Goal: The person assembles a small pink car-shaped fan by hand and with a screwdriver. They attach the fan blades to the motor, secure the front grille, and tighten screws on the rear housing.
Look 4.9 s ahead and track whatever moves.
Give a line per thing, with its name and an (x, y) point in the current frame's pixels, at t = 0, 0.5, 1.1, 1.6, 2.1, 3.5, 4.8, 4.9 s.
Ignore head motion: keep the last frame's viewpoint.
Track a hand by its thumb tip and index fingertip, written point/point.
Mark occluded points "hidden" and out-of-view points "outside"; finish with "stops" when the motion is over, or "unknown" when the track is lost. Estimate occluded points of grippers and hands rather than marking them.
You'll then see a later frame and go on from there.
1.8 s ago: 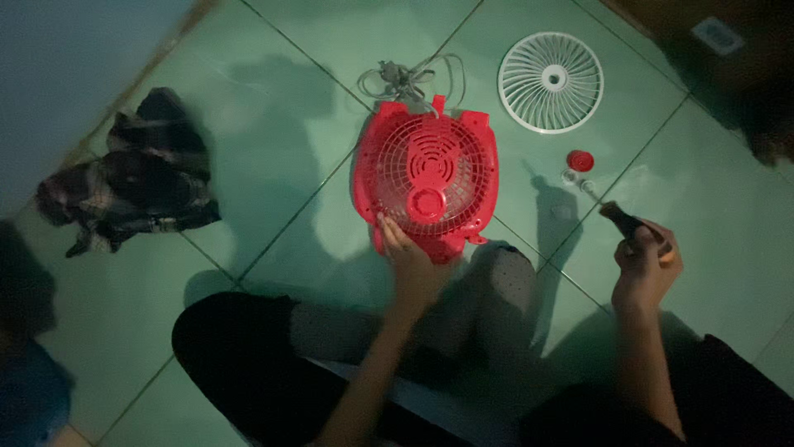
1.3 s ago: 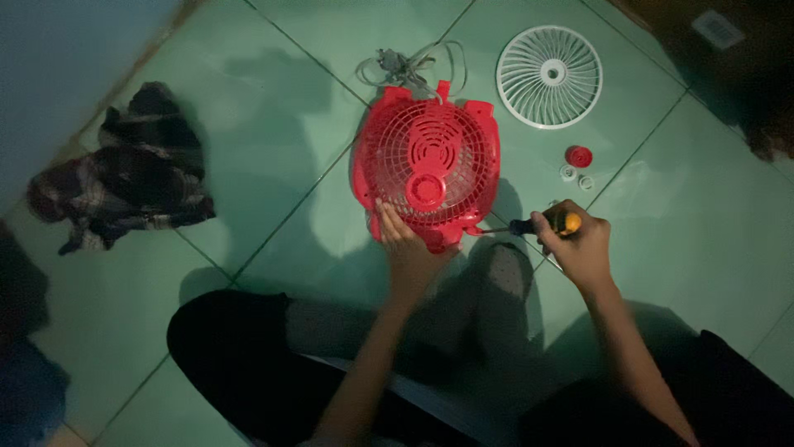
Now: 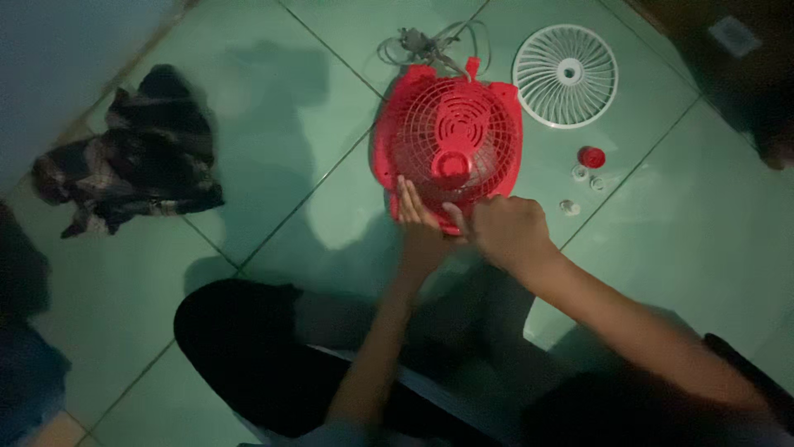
right hand: (457, 215)/(493, 230) (472, 232)/(446, 226) (475, 237)/(507, 206) (501, 236)/(478, 227) (464, 237)/(478, 182) (459, 243)/(483, 204) (471, 239)/(450, 209) (474, 246)/(460, 209)

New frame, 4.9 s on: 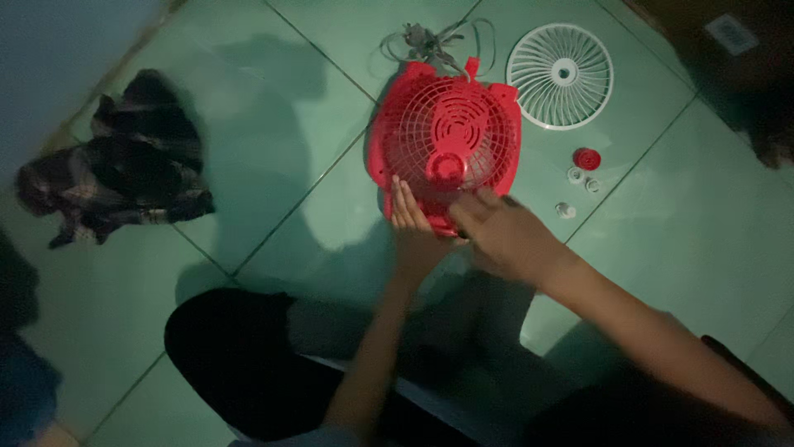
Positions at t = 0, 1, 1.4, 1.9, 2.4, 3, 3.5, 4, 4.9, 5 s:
black and orange screwdriver: (465, 231) (470, 231) (468, 231) (470, 233) (470, 229) (566, 201) (562, 214) (568, 214) (493, 230) (483, 237)
right hand: (472, 251)/(457, 214) (477, 240)/(474, 214) (458, 235)/(461, 210) (460, 238)/(454, 212) (464, 244)/(456, 229) (580, 192)/(587, 185) (596, 197)/(575, 212) (583, 211)/(590, 211) (486, 238)/(495, 222) (472, 249)/(483, 227)

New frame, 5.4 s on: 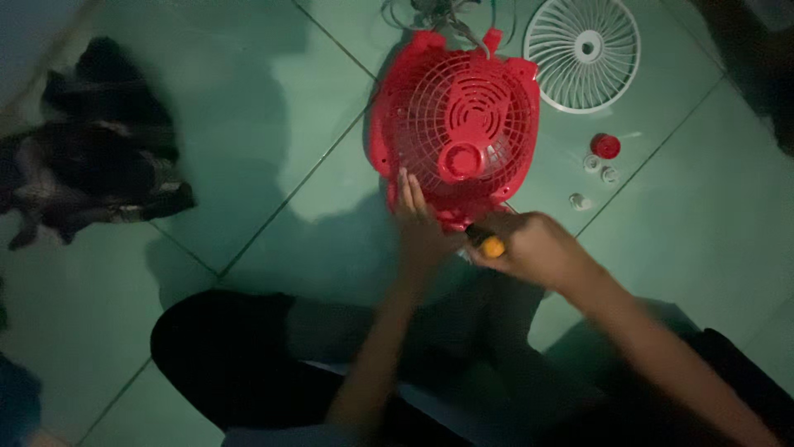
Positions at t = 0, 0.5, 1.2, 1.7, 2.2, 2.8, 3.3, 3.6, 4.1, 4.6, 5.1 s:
black and orange screwdriver: (480, 238) (476, 241) (574, 220) (554, 215) (542, 216) (537, 210) (524, 210) (535, 207) (541, 206) (539, 208) (536, 211)
right hand: (476, 258)/(480, 228) (469, 259)/(475, 226) (585, 209)/(586, 210) (554, 210)/(559, 206) (540, 219)/(548, 208) (538, 224)/(550, 208) (528, 226)/(515, 200) (536, 214)/(554, 192) (544, 219)/(552, 194) (543, 224)/(563, 205) (533, 223)/(550, 203)

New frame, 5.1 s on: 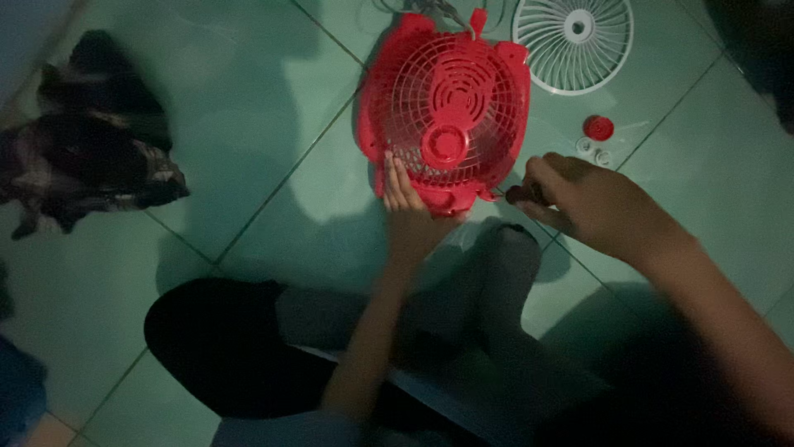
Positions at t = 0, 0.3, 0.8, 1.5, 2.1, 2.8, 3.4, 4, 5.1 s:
right hand: (520, 207)/(538, 185) (533, 177)/(575, 176) (517, 201)/(537, 179) (529, 217)/(522, 195) (507, 211)/(510, 175) (525, 191)/(561, 190) (504, 202)/(505, 164) (509, 191)/(526, 164) (508, 189)/(531, 163)

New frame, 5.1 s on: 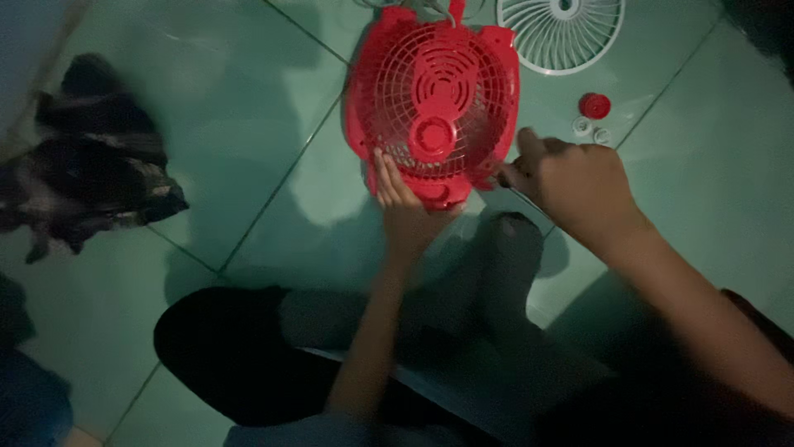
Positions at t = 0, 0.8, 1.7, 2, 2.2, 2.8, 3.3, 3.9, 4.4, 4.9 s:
right hand: (499, 175)/(521, 147) (516, 189)/(546, 178) (519, 193)/(524, 146) (514, 189)/(527, 139) (512, 181)/(540, 154) (500, 199)/(498, 141) (524, 191)/(543, 151) (515, 169)/(549, 151) (529, 188)/(516, 150) (504, 182)/(527, 145)

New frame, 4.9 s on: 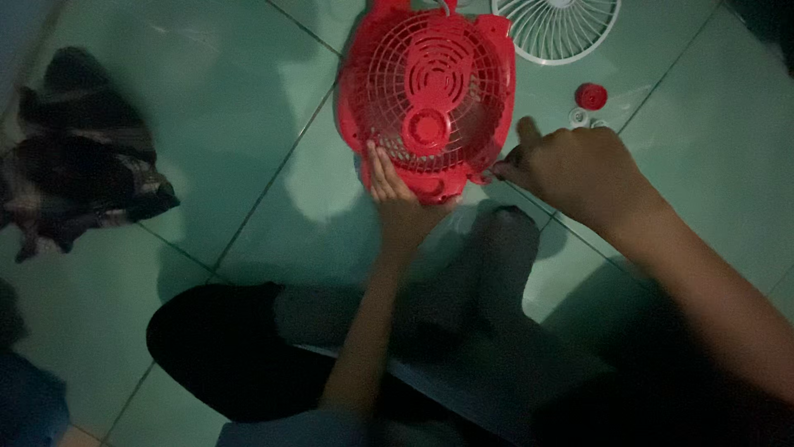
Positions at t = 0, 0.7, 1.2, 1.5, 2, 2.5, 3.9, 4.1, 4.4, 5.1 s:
right hand: (505, 178)/(527, 140) (505, 180)/(532, 143) (512, 174)/(503, 148) (504, 186)/(520, 146) (518, 188)/(546, 167) (508, 193)/(529, 161) (508, 177)/(538, 155) (507, 176)/(517, 148) (502, 175)/(532, 146) (515, 172)/(525, 143)

